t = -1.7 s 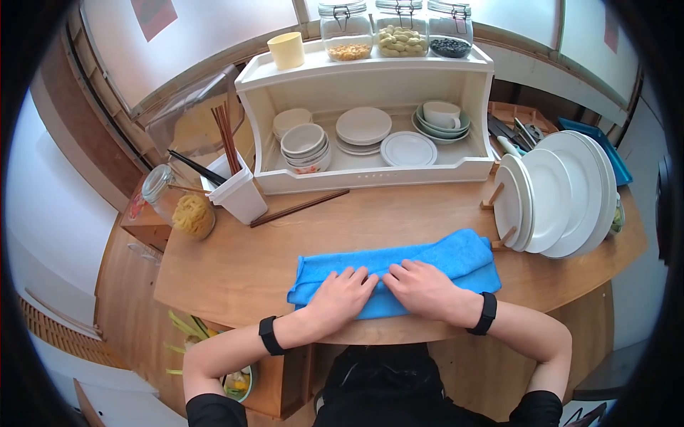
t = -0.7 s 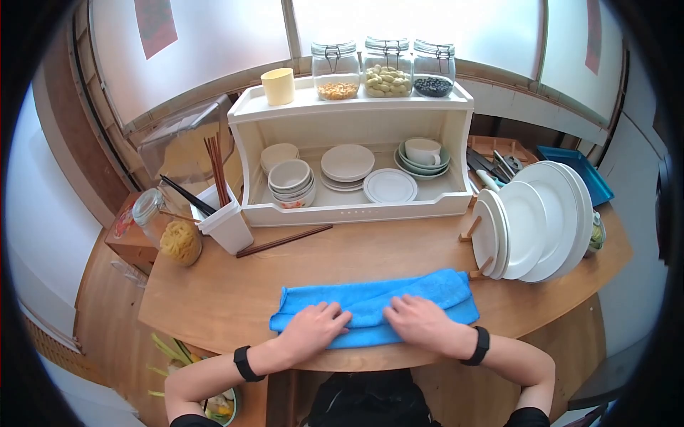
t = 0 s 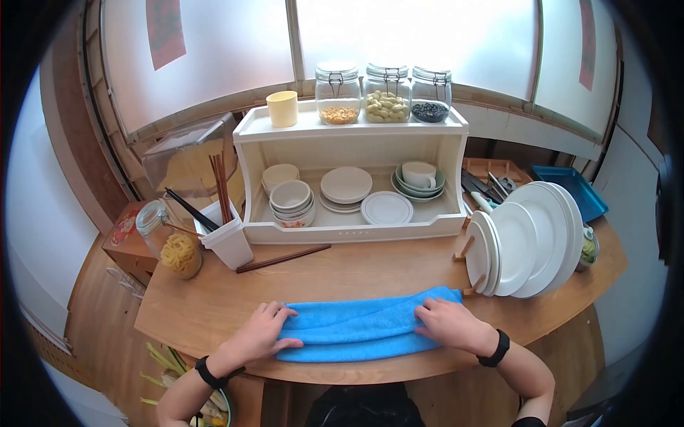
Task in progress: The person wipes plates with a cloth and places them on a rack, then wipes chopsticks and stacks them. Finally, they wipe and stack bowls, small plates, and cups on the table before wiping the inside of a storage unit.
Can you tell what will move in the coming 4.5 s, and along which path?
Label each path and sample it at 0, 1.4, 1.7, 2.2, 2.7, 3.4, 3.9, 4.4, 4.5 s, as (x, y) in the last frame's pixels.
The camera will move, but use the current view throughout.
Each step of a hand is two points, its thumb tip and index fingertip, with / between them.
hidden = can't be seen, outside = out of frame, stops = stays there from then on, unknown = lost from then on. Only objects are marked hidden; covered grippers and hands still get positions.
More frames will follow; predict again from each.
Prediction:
brown wooden chopstick: (283, 260) (283, 260) (283, 260) (283, 260) (283, 260) (290, 266) (316, 283) (356, 322) (354, 327)
left hand: (301, 338)/(296, 321) (296, 345)/(298, 338) (299, 342)/(300, 335) (201, 272)/(197, 268) (223, 208)/(215, 187) (273, 274)/(265, 266) (307, 288)/(302, 283) (345, 338)/(344, 325) (344, 345)/(346, 328)
right hand: (419, 331)/(422, 318) (355, 346)/(351, 339) (367, 342)/(359, 336) (394, 339)/(394, 329) (426, 326)/(428, 314) (425, 325)/(428, 315) (418, 319)/(406, 305) (405, 340)/(406, 334) (409, 344)/(412, 339)

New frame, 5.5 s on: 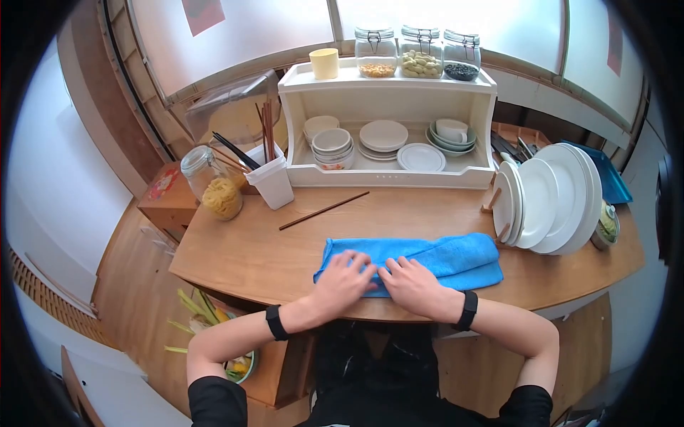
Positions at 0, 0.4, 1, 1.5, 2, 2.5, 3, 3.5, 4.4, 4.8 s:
brown wooden chopstick: hidden hidden hidden hidden hidden hidden hidden hidden (248, 227) (239, 102)
left hand: (369, 280)/(369, 265) (350, 280)/(352, 274) (349, 278)/(352, 269) (343, 281)/(355, 268) (376, 284)/(378, 274) (338, 279)/(334, 263) (347, 281)/(348, 271) (349, 280)/(350, 273) (251, 230)/(256, 223) (252, 132)/(244, 117)
right hand: (390, 284)/(389, 277) (443, 276)/(440, 271) (450, 270)/(450, 267) (448, 272)/(448, 270) (402, 284)/(403, 278) (432, 276)/(432, 264) (412, 276)/(410, 262) (362, 287)/(362, 281) (438, 277)/(436, 268) (438, 276)/(436, 267)

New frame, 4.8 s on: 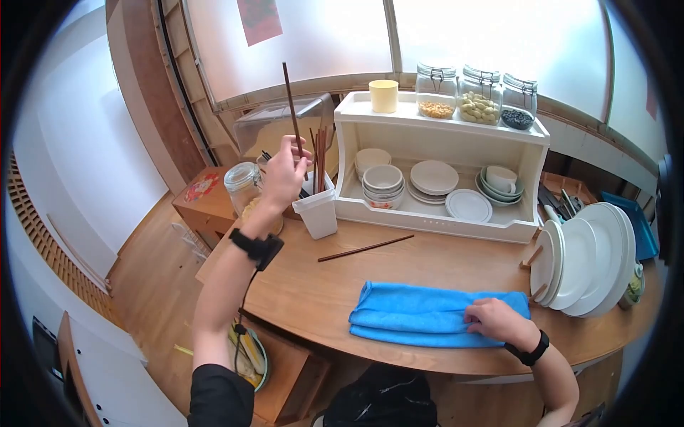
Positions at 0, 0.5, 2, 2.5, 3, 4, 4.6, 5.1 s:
blue cloth: (436, 315) (437, 316) (448, 319) (442, 316) (443, 318) (447, 317) (450, 316) (453, 317)
left hand: (305, 160)/(299, 143) (353, 240)/(358, 229) (405, 326)/(408, 308) (402, 324)/(407, 313) (386, 323)/(393, 312) (367, 325)/(367, 314) (368, 318)/(365, 312) (386, 334)/(379, 321)
right hand: (469, 331)/(469, 321) (468, 330)/(468, 323) (475, 310)/(483, 299) (451, 324)/(450, 316) (460, 331)/(458, 324) (429, 333)/(429, 312) (411, 326)/(410, 319) (414, 329)/(410, 319)

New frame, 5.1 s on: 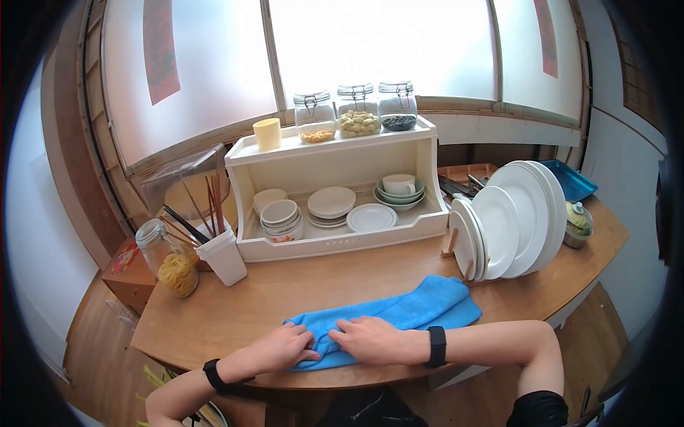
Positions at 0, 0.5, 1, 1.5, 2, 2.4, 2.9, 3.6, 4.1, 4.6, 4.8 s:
blue cloth: (383, 322) (370, 326) (368, 328) (364, 329) (349, 328) (348, 327) (358, 324) (359, 316) (362, 313) (351, 308) (367, 313)
brown wooden chopstick: hidden hidden hidden (274, 323) (182, 186) (202, 200) (209, 213) (209, 213) hidden hidden hidden
left hand: (318, 358)/(308, 348) (284, 335)/(277, 337) (310, 346)/(312, 336) (233, 316)/(236, 313) (200, 223)/(195, 221) (206, 214)/(188, 203) (329, 323)/(325, 287) (315, 311)/(316, 300) (291, 228)/(285, 214) (321, 235)/(318, 219) (338, 324)/(345, 294)
right hand: (346, 346)/(338, 337) (375, 339)/(372, 329) (374, 338)/(373, 329) (376, 336)/(376, 328) (375, 335)/(368, 327) (380, 336)/(366, 326) (377, 335)/(372, 322) (369, 319)/(366, 293) (368, 318)/(366, 297) (379, 306)/(380, 293) (414, 320)/(416, 306)

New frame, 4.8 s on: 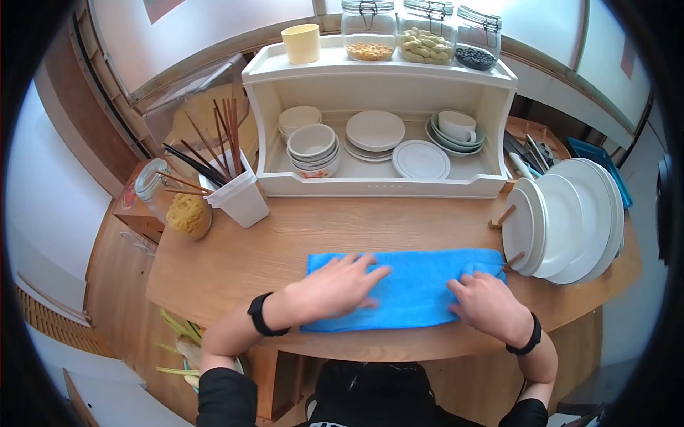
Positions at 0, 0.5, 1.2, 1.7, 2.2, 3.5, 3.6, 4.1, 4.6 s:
blue cloth: (406, 289) (401, 290) (398, 288) (401, 289) (397, 316) stops
small white bowl: (311, 142) (311, 142) (314, 140) (359, 176) (369, 240) stops
left hand: (375, 303)/(387, 267) (346, 282)/(348, 250) (319, 155)/(314, 151) (351, 206)/(346, 199) (357, 266)/(357, 258) (339, 353)/(353, 314) (336, 345)/(349, 310) (331, 322)/(340, 306) (329, 333)/(336, 312)
right hand: (452, 309)/(459, 294) (468, 312)/(477, 294) (450, 300)/(460, 270) (454, 303)/(455, 286) (458, 325)/(458, 314) (457, 322)/(459, 313) (457, 321)/(459, 311) (457, 328)/(459, 311) (463, 339)/(463, 315)

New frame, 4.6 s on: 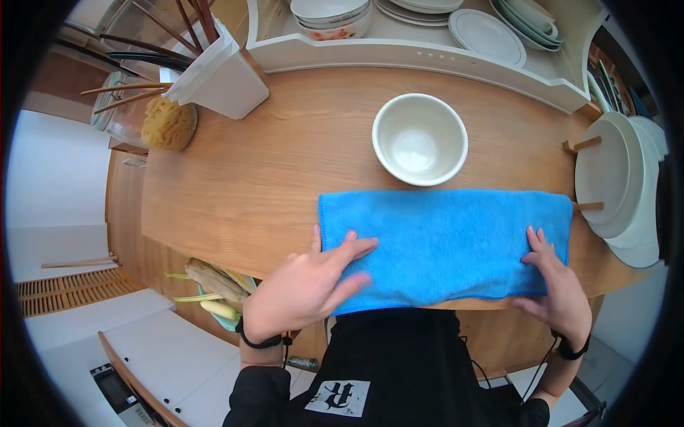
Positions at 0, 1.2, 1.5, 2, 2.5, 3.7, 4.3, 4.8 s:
blue cloth: (442, 248) (433, 171) (440, 190) (436, 173) (449, 168) (472, 89) (506, 79) (502, 107)
small white bowl: (419, 140) hidden hidden hidden hidden hidden hidden (473, 150)
left hand: (358, 278)/(369, 244) (365, 108)/(355, 51) (414, 204)/(411, 106) (410, 136)/(411, 91) (411, 105)/(427, 62) (483, 107)/outside (458, 127)/outside (494, 190)/outside
right hand: (521, 296)/(528, 266) (510, 130)/(516, 124) (446, 171)/(463, 137) (447, 137)/(460, 116) (480, 90)/(487, 70) (532, 65)/(529, 6) (575, 50)/(570, 2) (558, 75)/(562, 27)

